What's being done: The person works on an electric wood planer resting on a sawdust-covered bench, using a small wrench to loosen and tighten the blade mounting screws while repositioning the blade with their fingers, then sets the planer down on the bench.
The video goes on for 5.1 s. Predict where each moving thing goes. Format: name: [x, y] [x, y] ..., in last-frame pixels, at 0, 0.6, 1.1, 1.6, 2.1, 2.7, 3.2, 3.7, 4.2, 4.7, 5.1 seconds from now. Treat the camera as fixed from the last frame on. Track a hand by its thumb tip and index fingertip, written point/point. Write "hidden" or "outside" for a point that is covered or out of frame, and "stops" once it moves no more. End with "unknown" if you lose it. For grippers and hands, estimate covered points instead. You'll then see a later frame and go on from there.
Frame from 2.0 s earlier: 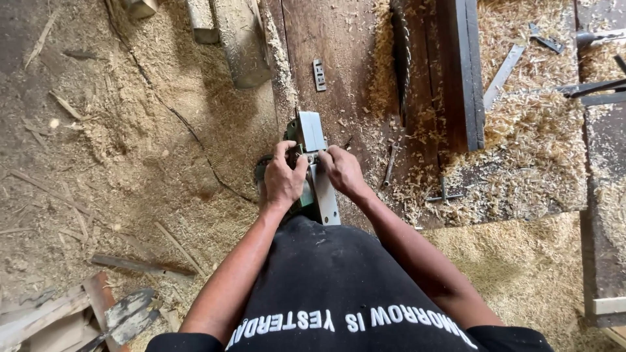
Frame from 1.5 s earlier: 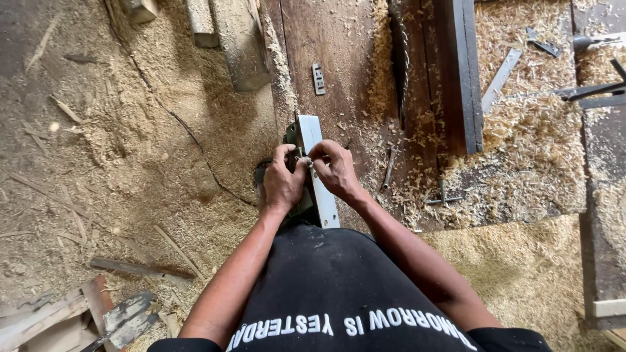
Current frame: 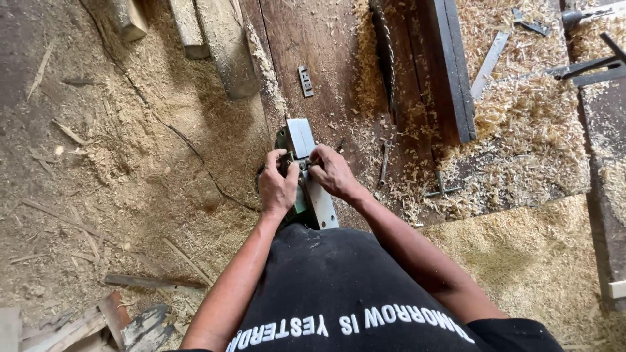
green and silver electric planer: [305, 178] [304, 179] [304, 180] [305, 179] [305, 179] [304, 178] [306, 176] [311, 174] [308, 172] [319, 190] [319, 190]
slotted metal blade plate: [305, 82] [305, 82] [305, 82] [305, 82] [305, 82] [305, 82] [305, 82] [305, 82] [305, 82] [305, 82] [275, 98]
short dark bolt: [307, 165] [307, 167] [307, 168] [309, 167] [306, 167] [346, 149] stops
left hand: [293, 163]/[282, 152] [293, 165]/[283, 154] [293, 165]/[283, 154] [293, 165]/[283, 154] [293, 165]/[283, 154] [292, 165]/[284, 155] [297, 168]/[284, 151] [299, 170]/[295, 163] [306, 182]/[294, 167] [303, 100]/[304, 70] [272, 90]/[270, 87]
right hand: [314, 163]/[316, 159] [314, 157]/[323, 169] [312, 159]/[317, 159] [316, 167]/[317, 163] [310, 163]/[319, 171] [355, 143]/[353, 141] [334, 163]/[325, 161] [331, 168]/[319, 158] [332, 170]/[319, 166] [394, 224]/[389, 218] [403, 278]/[401, 272]

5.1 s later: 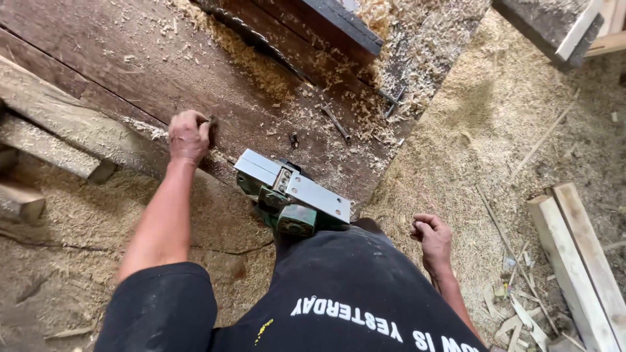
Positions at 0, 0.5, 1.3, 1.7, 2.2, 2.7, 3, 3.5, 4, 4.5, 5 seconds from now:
green and silver electric planer: [291, 194] [291, 194] [291, 194] [291, 194] [292, 181] stops
slotted metal blade plate: [212, 130] [362, 193] [353, 212] [359, 195] [365, 181] stops
small metal wrench: [335, 123] [335, 123] [335, 123] [335, 123] [335, 123] [335, 123] [335, 123] [335, 123] [335, 123] [349, 128] [349, 117]
left hand: [206, 124]/[202, 122] [355, 194]/[344, 158] [359, 218]/[333, 184] [304, 197]/[281, 179] [267, 171]/[229, 164] [282, 173]/[244, 164] [278, 171]/[258, 167] [280, 174]/[262, 169] [283, 177]/[247, 167] [285, 185]/[250, 166] [283, 184]/[257, 160]
right hand: [420, 221]/[416, 217] [379, 225]/[362, 146] [366, 192]/[350, 195] [394, 176]/[390, 176] [452, 143]/[440, 135] [374, 160]/[372, 159] [313, 168]/[304, 165] [313, 167]/[289, 164] [313, 172]/[294, 170] [352, 130]/[358, 130] [354, 122]/[356, 126]

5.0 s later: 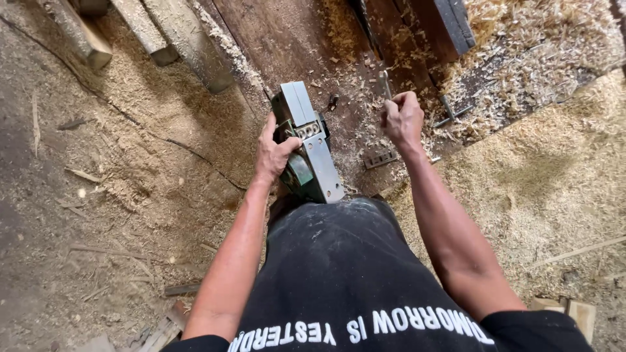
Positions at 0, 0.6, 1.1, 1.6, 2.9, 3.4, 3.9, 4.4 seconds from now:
green and silver electric planer: [306, 145] [318, 149] [311, 151] [313, 153] [313, 149] [315, 153] [318, 150] [316, 147]
small metal wrench: [387, 93] [350, 109] [314, 113] [313, 118] [316, 122] [291, 126] [304, 120] [295, 113]
left hand: [298, 141]/[281, 112] [307, 141]/[280, 123] [302, 141]/[285, 126] [305, 144]/[279, 126] [301, 146]/[284, 123] [309, 144]/[284, 125] [310, 145]/[281, 122] [311, 142]/[282, 120]
right hand: [391, 100]/[391, 104] [366, 100]/[366, 104] [327, 94]/[329, 85] [327, 99]/[330, 90] [347, 114]/[341, 112] [311, 100]/[310, 84] [317, 95]/[319, 78] [309, 91]/[305, 82]

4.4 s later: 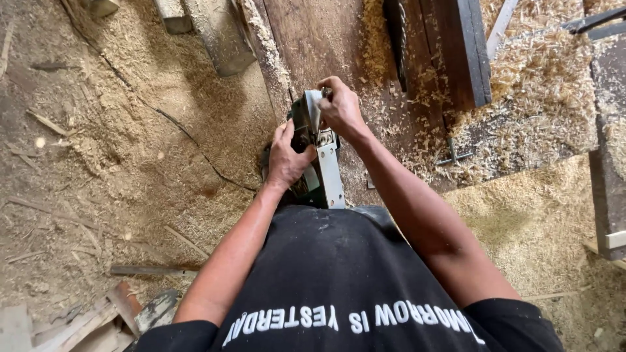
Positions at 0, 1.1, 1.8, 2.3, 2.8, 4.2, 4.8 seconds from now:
green and silver electric planer: [321, 154] [325, 167] [323, 178] [327, 167] [326, 165] [342, 187] [337, 188]
small metal wrench: [321, 117] hidden hidden [358, 171] [362, 238] [379, 176] [350, 171]
left hand: [317, 148]/[291, 120] [326, 161]/[317, 121] [325, 157]/[323, 126] [331, 155]/[316, 129] [330, 154]/[303, 130] [331, 170]/[333, 166] [327, 171]/[331, 167]
right hand: [324, 97]/[321, 88] [365, 89]/[358, 117] [326, 87]/[322, 99] [394, 135]/[385, 139] [337, 186]/[326, 199] [388, 149]/[384, 147] [356, 129]/[355, 134]

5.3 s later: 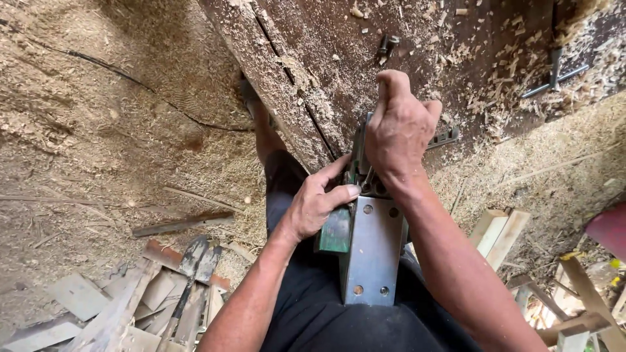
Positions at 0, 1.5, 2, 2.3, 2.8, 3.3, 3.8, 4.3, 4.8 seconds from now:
green and silver electric planer: [373, 212] [373, 215] [383, 205] [388, 217] [385, 212] [381, 217] [382, 203] [383, 205] [374, 212]
small metal wrench: [369, 177] [380, 155] [383, 162] [409, 157] [457, 148] [405, 170] [466, 234] [410, 184] [378, 185]
left hand: [354, 192]/[354, 154] [370, 195]/[368, 170] [385, 186]/[370, 154] [389, 196]/[375, 172] [374, 187]/[364, 158] [366, 200]/[364, 159] [360, 193]/[357, 165] [360, 195]/[364, 179] [355, 194]/[363, 182]
right hand: [385, 82]/[379, 81] [378, 88]/[377, 93] [364, 108]/[380, 120] [338, 116]/[350, 120] [504, 72]/[494, 73] [435, 108]/[421, 99] [447, 155]/[437, 159] [459, 107]/[437, 108] [364, 109]/[392, 134]

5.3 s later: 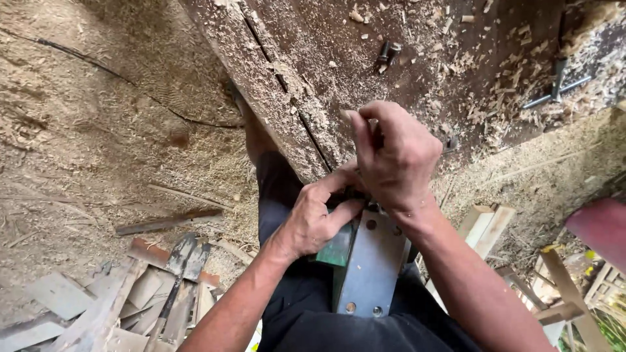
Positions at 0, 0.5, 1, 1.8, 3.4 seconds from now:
green and silver electric planer: [374, 227] [373, 225] [366, 218] [329, 216] hidden
small metal wrench: [428, 195] [471, 195] [459, 236] hidden hidden
left hand: [357, 204]/[368, 181] [352, 202]/[359, 191] [343, 199]/[348, 184] [338, 238]/[333, 226] unknown
right hand: [355, 110]/[369, 115] [500, 99]/[482, 111] [438, 165]/[426, 182] [369, 193]/[355, 194] outside

